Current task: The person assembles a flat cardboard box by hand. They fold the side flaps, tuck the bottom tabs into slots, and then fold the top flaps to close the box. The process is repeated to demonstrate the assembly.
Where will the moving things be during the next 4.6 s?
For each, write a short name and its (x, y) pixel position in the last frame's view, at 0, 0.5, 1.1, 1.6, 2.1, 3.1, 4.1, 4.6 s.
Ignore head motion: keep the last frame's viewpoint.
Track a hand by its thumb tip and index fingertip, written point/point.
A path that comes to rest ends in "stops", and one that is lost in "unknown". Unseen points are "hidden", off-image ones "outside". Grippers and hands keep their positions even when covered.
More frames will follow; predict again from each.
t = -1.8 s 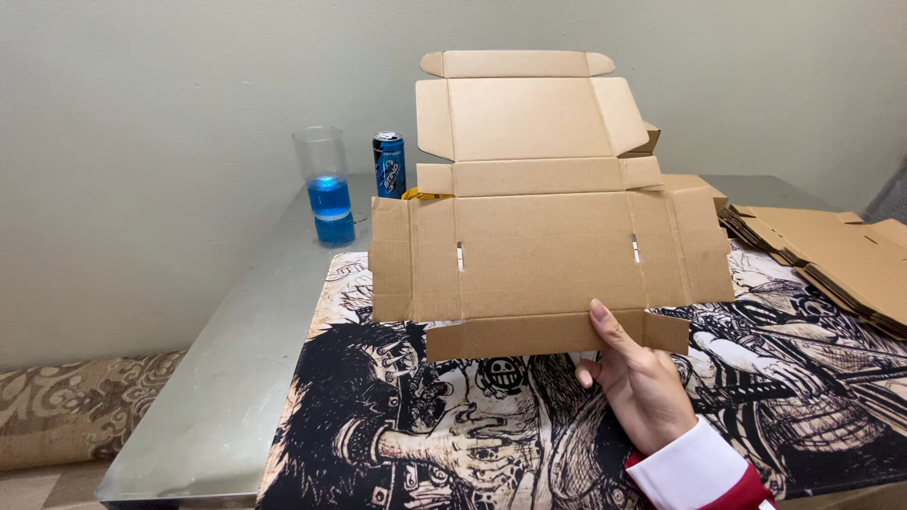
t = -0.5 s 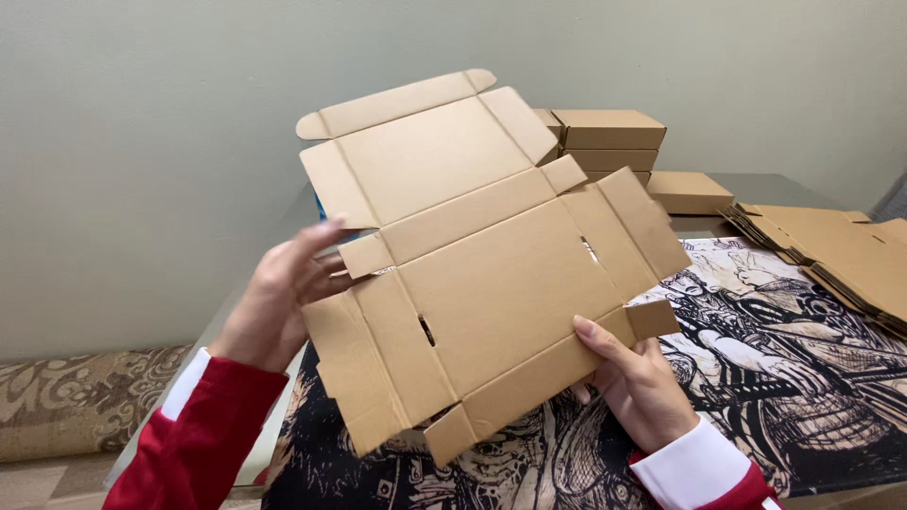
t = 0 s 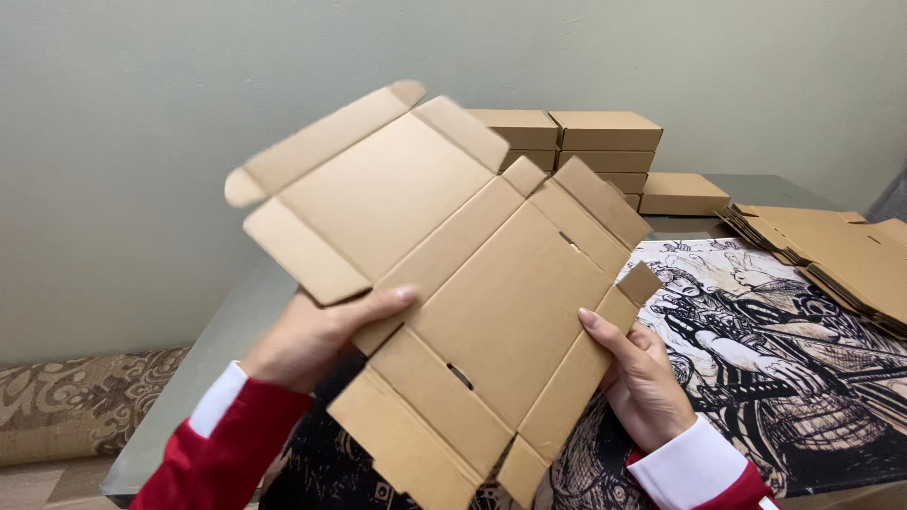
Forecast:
flat cardboard box blank: (462, 272) (452, 263) (465, 269) (437, 253) (432, 252) (447, 254) stops
left hand: (408, 294)/(407, 261) (424, 300)/(398, 274) (444, 319)/(432, 293) (425, 305)/(418, 295) (421, 304)/(415, 297) (432, 308)/(425, 298) stops
right hand: (589, 318)/(580, 309) (547, 347)/(542, 328) (562, 329)/(563, 300) (577, 323)/(560, 291) (569, 355)/(556, 289) (581, 317)/(567, 296) stops

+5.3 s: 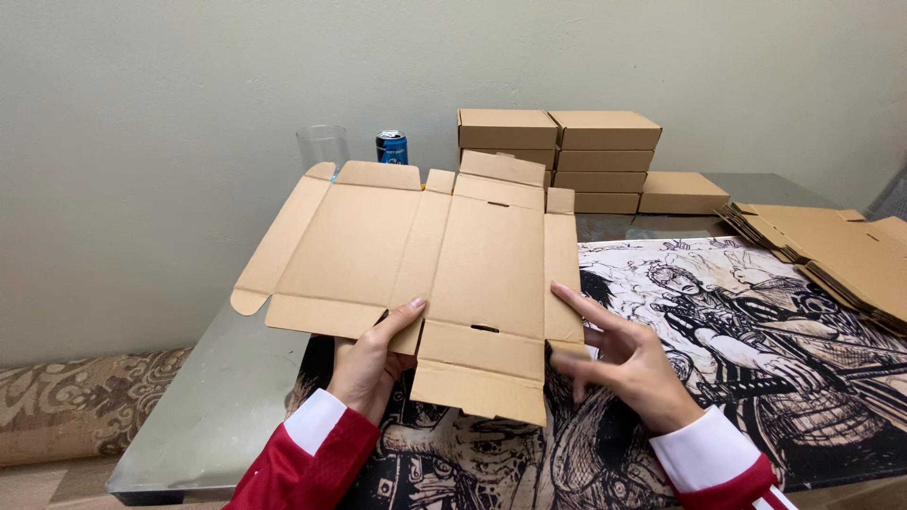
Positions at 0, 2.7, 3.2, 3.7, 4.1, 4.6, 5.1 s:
flat cardboard box blank: (444, 262) (537, 261) (536, 262) (536, 265) (535, 266) (542, 237) (538, 233)
right hand: (559, 363)/(556, 288) (647, 299)/(659, 282) (644, 298)/(656, 280) (642, 297)/(654, 278) (644, 302)/(655, 283) (640, 309)/(658, 295) (604, 319)/(611, 304)

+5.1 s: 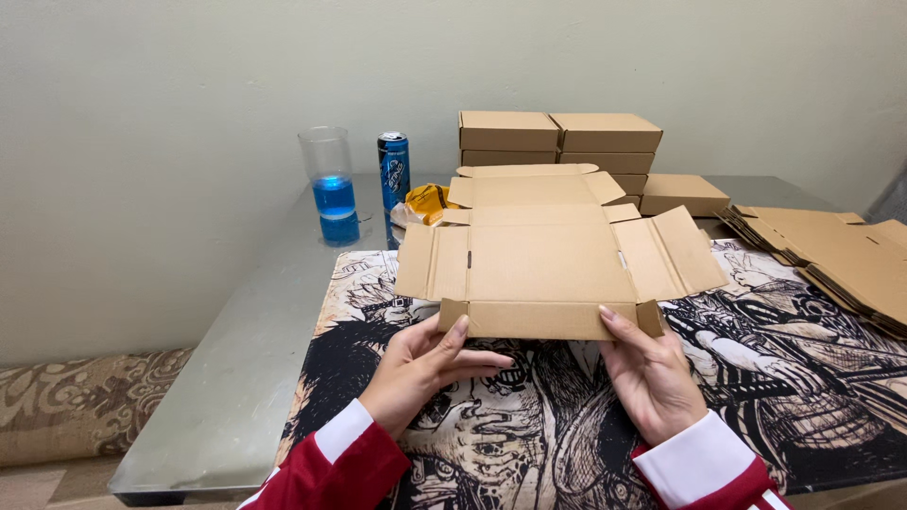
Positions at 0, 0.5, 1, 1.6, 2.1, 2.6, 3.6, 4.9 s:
flat cardboard box blank: (541, 234) (491, 215) (515, 217) (513, 217) (520, 219) (523, 218) (535, 227) (519, 225)
left hand: (466, 324)/(483, 316) (455, 322)/(457, 317) (465, 330)/(461, 313) (468, 335)/(462, 303) (470, 335)/(459, 299) (470, 337)/(464, 308) (468, 341)/(462, 313) (440, 321)/(403, 267)
right hand: (607, 320)/(614, 305) (662, 291)/(626, 264) (650, 293)/(620, 266) (586, 313)/(602, 264) (602, 313)/(618, 274) (598, 317)/(619, 277) (601, 317)/(609, 280) (632, 296)/(616, 289)

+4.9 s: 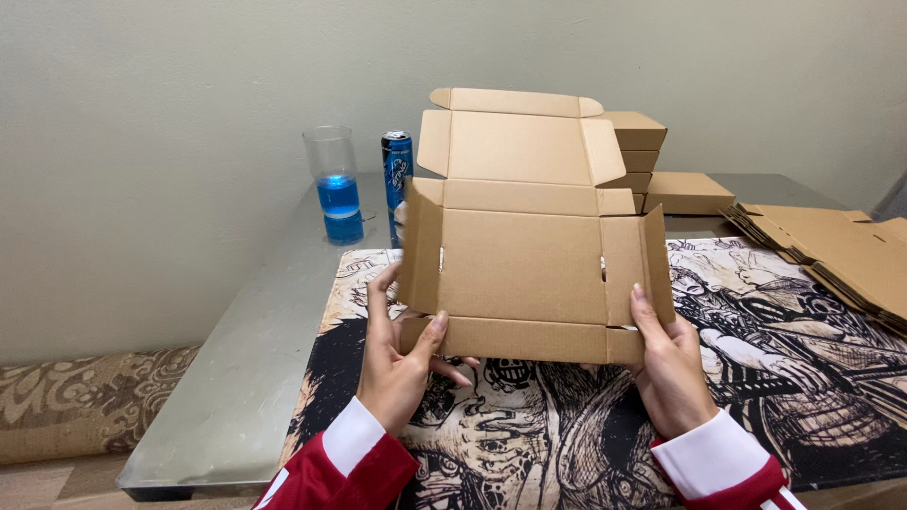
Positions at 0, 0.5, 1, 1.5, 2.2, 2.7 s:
flat cardboard box blank: (522, 222) (529, 226) (503, 239) (497, 243) (482, 240) (503, 244)
left hand: (443, 318)/(406, 264) (447, 317)/(450, 276) (461, 316)/(445, 279) (426, 313)/(440, 302) (395, 298)/(407, 314) (442, 301)/(423, 311)
right hand: (636, 293)/(620, 287) (642, 290)/(638, 298) (630, 295)/(615, 293) (617, 301)/(606, 275) (574, 362)/(573, 326) (673, 292)/(609, 283)

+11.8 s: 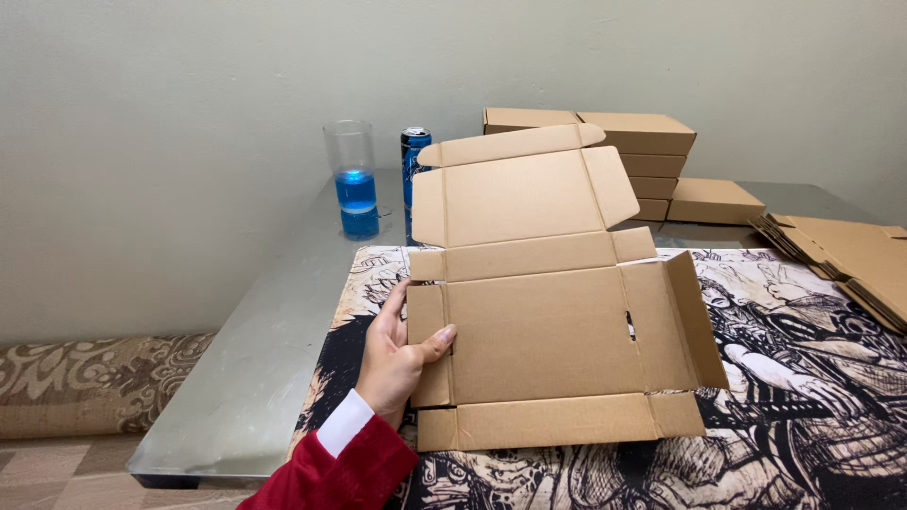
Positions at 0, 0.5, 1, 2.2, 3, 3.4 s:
flat cardboard box blank: (533, 280) (533, 282) (530, 281) (540, 309) (543, 315) (537, 317)
left hand: (454, 328)/(421, 272) (453, 330)/(419, 274) (450, 331)/(415, 275) (458, 338)/(455, 270) (470, 345)/(443, 266) (455, 315)/(439, 273)

